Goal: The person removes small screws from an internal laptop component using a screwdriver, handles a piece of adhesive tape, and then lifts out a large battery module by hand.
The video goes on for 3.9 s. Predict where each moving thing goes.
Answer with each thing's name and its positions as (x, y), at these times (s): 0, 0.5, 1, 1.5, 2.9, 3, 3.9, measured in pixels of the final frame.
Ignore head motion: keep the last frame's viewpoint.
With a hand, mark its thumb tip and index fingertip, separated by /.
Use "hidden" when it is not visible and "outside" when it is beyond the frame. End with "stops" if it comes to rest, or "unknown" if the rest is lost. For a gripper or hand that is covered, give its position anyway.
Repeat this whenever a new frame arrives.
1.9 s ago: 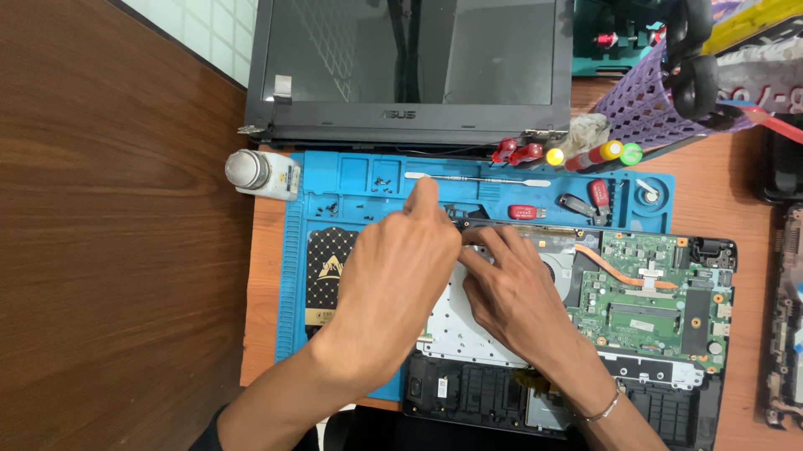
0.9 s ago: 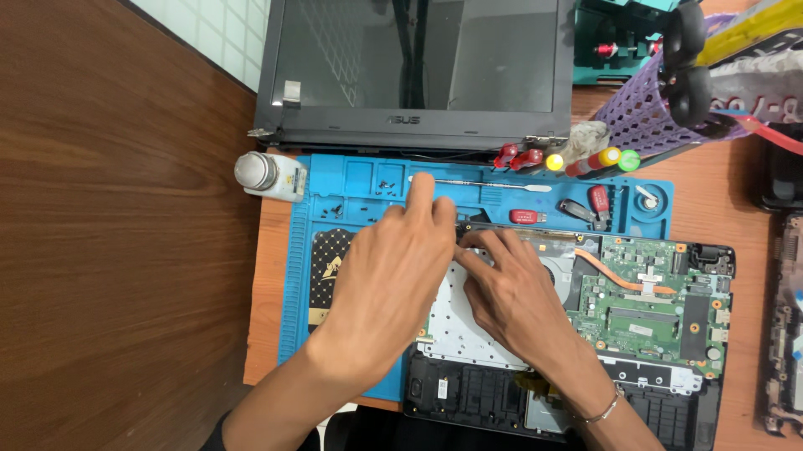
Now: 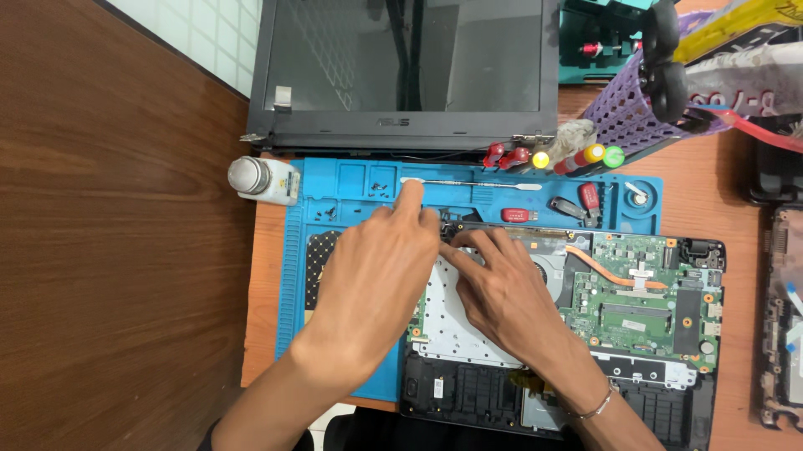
lime green precision screwdriver: hidden hidden hidden hidden (378, 273) (375, 274) (315, 274)
left hand: (402, 249)/(406, 237) (422, 239)/(399, 241) (411, 248)/(402, 239) (411, 231)/(381, 248) (375, 275)/(355, 278) (369, 278)/(352, 279) (308, 275)/(303, 279)
right hand: (466, 285)/(442, 243) (466, 282)/(442, 244) (467, 281)/(444, 243) (456, 271)/(447, 233) (446, 277)/(443, 258) (444, 277)/(441, 259) (409, 269)/(410, 257)

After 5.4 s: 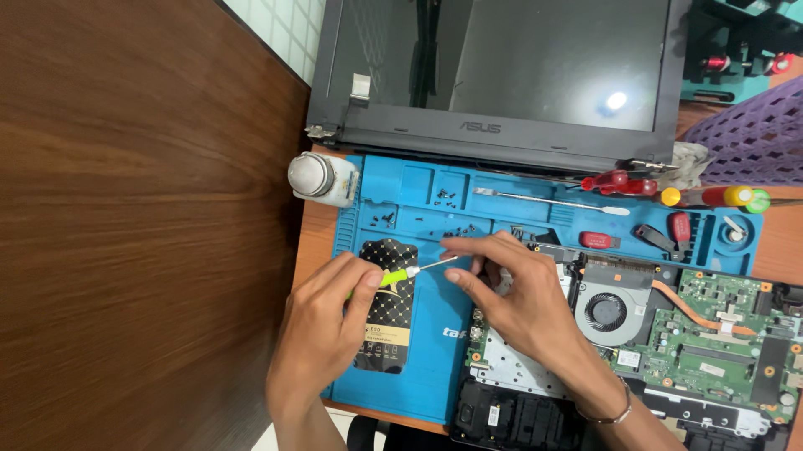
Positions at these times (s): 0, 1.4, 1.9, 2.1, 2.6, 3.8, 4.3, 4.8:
lime green precision screwdriver: (393, 277) (378, 244) (388, 265) (390, 272) (399, 291) (397, 209) (417, 204) (425, 238)
left hand: (375, 271)/(372, 279) (363, 243)/(362, 250) (367, 260)/(363, 273) (369, 267)/(365, 280) (380, 290)/(372, 296) (386, 215)/(381, 218) (407, 207)/(396, 216) (408, 242)/(404, 241)
right hand: (450, 280)/(444, 243) (465, 240)/(457, 223) (447, 257)/(445, 236) (455, 261)/(452, 251) (467, 275)/(461, 258) (461, 227)/(468, 215) (478, 220)/(483, 203) (473, 228)/(473, 205)

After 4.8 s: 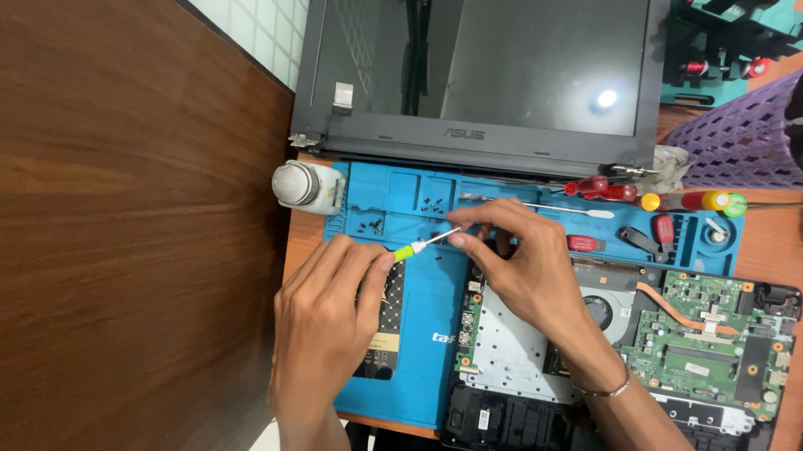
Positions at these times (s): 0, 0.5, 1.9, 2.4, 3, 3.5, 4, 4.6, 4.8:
lime green precision screwdriver: (401, 253) (400, 279) (458, 287) (464, 286) hidden hidden hidden hidden hidden
left hand: (384, 258)/(380, 257) (382, 287)/(373, 280) (464, 298)/(439, 299) (467, 295)/(446, 294) (450, 294)/(448, 292) (448, 293)/(456, 283) (456, 294)/(464, 283) (459, 289)/(457, 289) (460, 287)/(453, 279)
right hand: (453, 240)/(452, 216) (459, 255)/(450, 238) (505, 301)/(510, 265) (502, 309)/(507, 270) (502, 307)/(507, 268) (504, 306)/(508, 267) (506, 307)/(504, 273) stops

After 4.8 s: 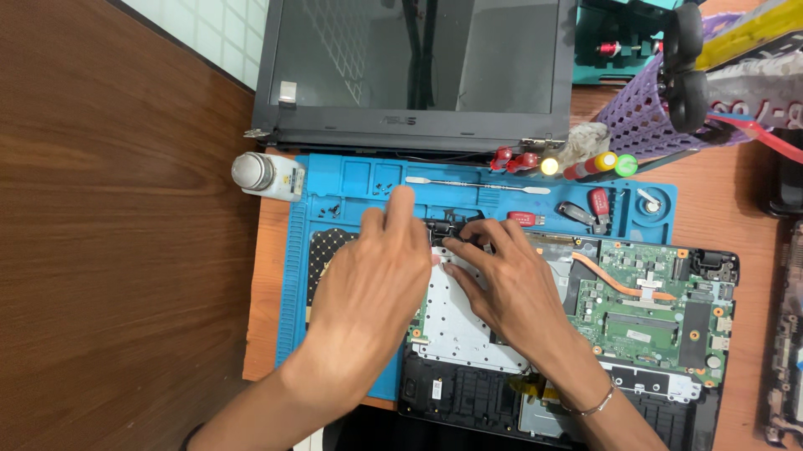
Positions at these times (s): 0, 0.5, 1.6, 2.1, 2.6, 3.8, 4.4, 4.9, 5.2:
left hand: (396, 251)/(388, 244) (411, 257)/(414, 247) (424, 245)/(390, 238) (417, 256)/(416, 243) (418, 262)/(417, 247) (427, 251)/(399, 233) (421, 267)/(422, 247) (405, 248)/(393, 243) (426, 252)/(393, 243)

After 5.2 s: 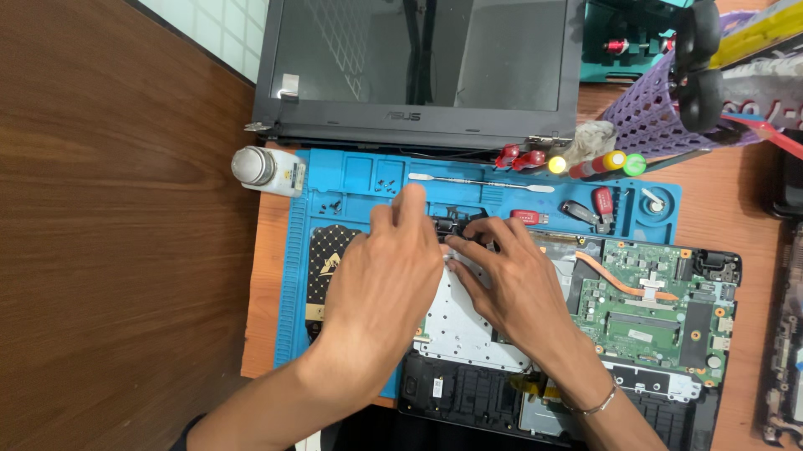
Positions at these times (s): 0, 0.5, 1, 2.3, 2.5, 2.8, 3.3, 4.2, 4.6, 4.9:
left hand: (426, 247)/(393, 238) (405, 244)/(396, 241) (412, 246)/(405, 246) (393, 256)/(392, 250) (391, 253)/(388, 249) (396, 252)/(390, 252) (351, 231)/(334, 235) (350, 228)/(349, 231) (350, 229)/(351, 223) (349, 229)/(347, 225)
right hand: (457, 267)/(452, 240) (456, 269)/(452, 242) (456, 270)/(452, 243) (457, 269)/(452, 246) (458, 269)/(452, 244) (459, 270)/(451, 242) (457, 258)/(458, 217) (449, 257)/(452, 225) (444, 253)/(442, 218) (412, 229)/(413, 211)

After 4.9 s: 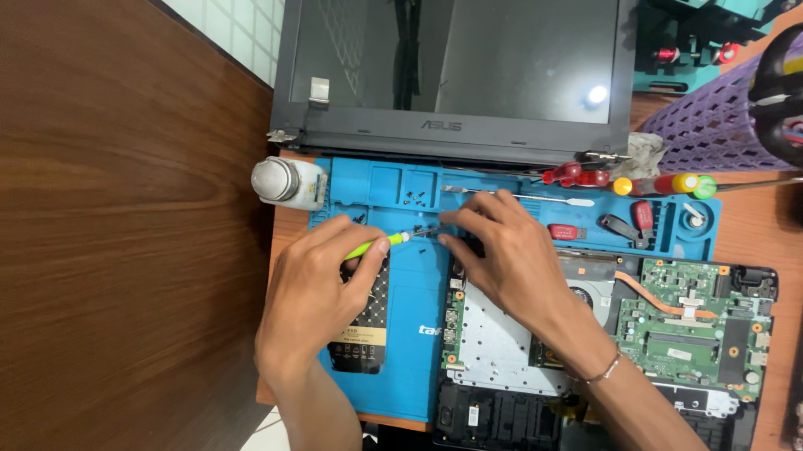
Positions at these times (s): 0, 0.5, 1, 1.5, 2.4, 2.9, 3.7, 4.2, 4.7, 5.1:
lime green precision screwdriver: (379, 244) (362, 238) (365, 243) (380, 245) (370, 253) (326, 233) (261, 240) (276, 238) (285, 243) (319, 274)
left hand: (385, 243)/(382, 237) (367, 237)/(365, 230) (372, 241)/(372, 236) (387, 246)/(385, 240) (373, 254)/(374, 242) (328, 231)/(325, 218) (271, 222)/(264, 223) (290, 221)/(285, 222) (293, 226)/(289, 225) (330, 263)/(327, 256)
right hand: (446, 242)/(447, 222) (439, 232)/(435, 217) (446, 229)/(437, 212) (463, 238)/(459, 219) (456, 258)/(458, 245) (460, 233)/(454, 218) (450, 228)/(452, 213) (447, 228)/(447, 212) (431, 238)/(430, 214) (410, 270)/(406, 250)

